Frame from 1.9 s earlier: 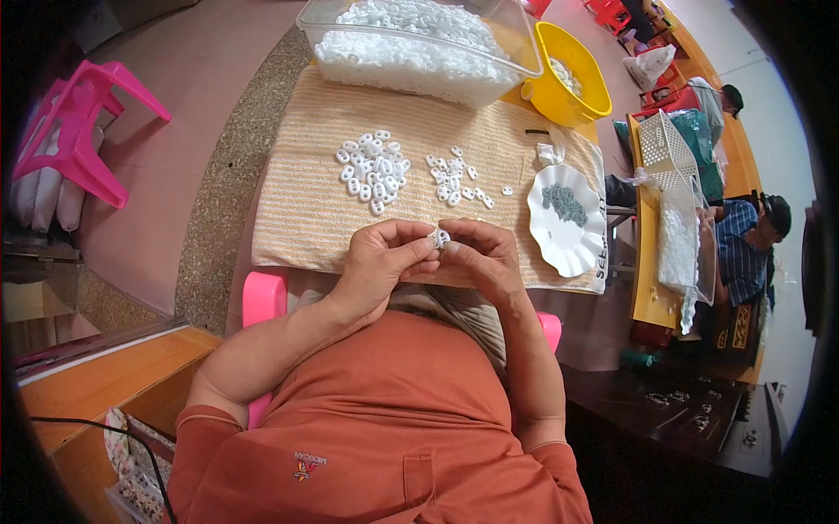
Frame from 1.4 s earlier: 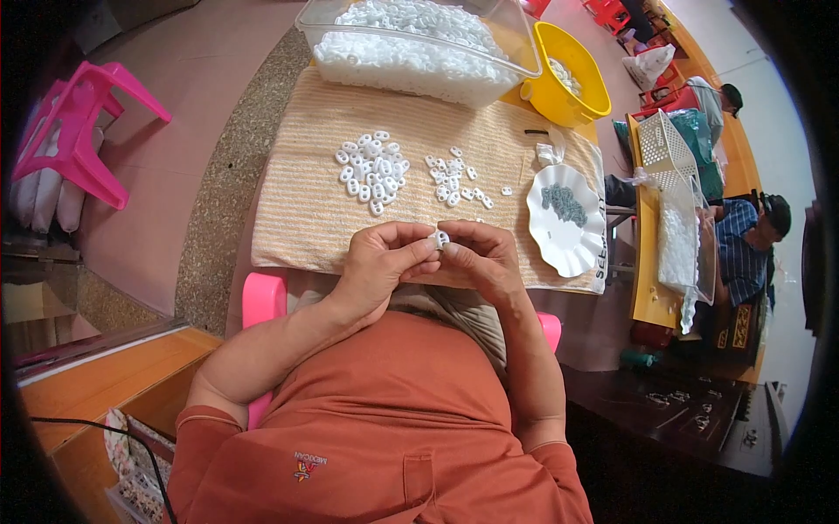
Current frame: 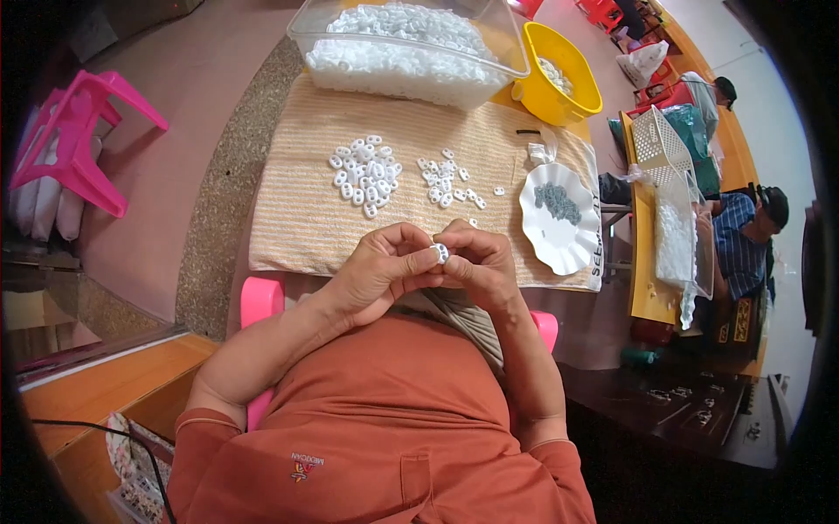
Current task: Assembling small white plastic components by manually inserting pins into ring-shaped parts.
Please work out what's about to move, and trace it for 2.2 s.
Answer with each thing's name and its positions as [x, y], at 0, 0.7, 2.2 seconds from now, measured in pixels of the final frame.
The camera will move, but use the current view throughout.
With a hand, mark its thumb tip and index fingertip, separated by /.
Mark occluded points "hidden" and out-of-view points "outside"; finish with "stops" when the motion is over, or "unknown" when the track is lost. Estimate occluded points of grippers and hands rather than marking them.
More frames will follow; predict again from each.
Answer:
right hand: [447, 264]/[437, 241] [444, 254]/[440, 248] [487, 212]/[490, 201]

